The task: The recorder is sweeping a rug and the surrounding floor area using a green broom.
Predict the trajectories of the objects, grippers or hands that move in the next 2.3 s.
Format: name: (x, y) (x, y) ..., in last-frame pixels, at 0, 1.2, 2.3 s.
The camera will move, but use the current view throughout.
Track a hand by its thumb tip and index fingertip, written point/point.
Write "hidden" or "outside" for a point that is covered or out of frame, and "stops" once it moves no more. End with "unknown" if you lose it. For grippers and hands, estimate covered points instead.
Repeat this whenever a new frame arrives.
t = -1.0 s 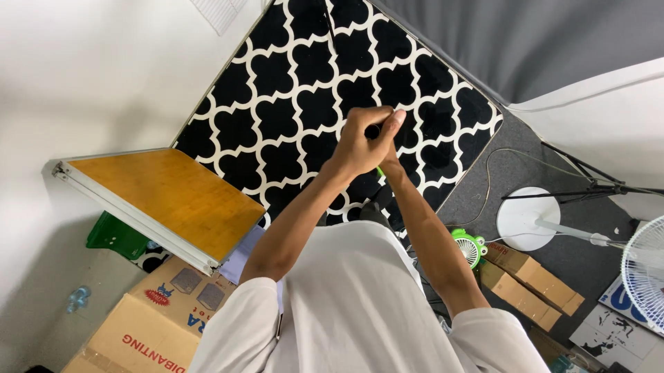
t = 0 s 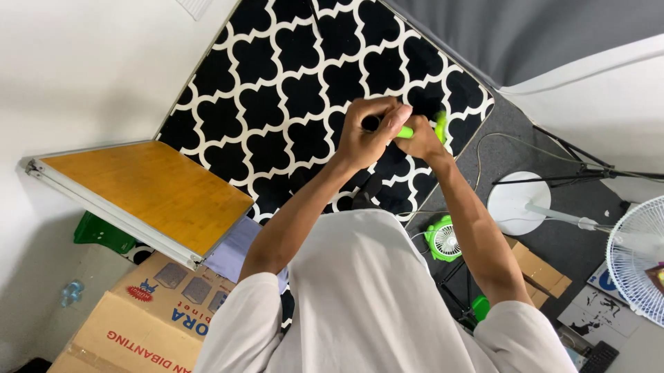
green broom: (409, 132) (376, 140) (369, 102)
left hand: (405, 113)/(388, 134) (398, 132)/(383, 145) (410, 92)/(402, 99)
right hand: (394, 141)/(393, 131) (340, 138)/(341, 126) (376, 108)/(380, 116)

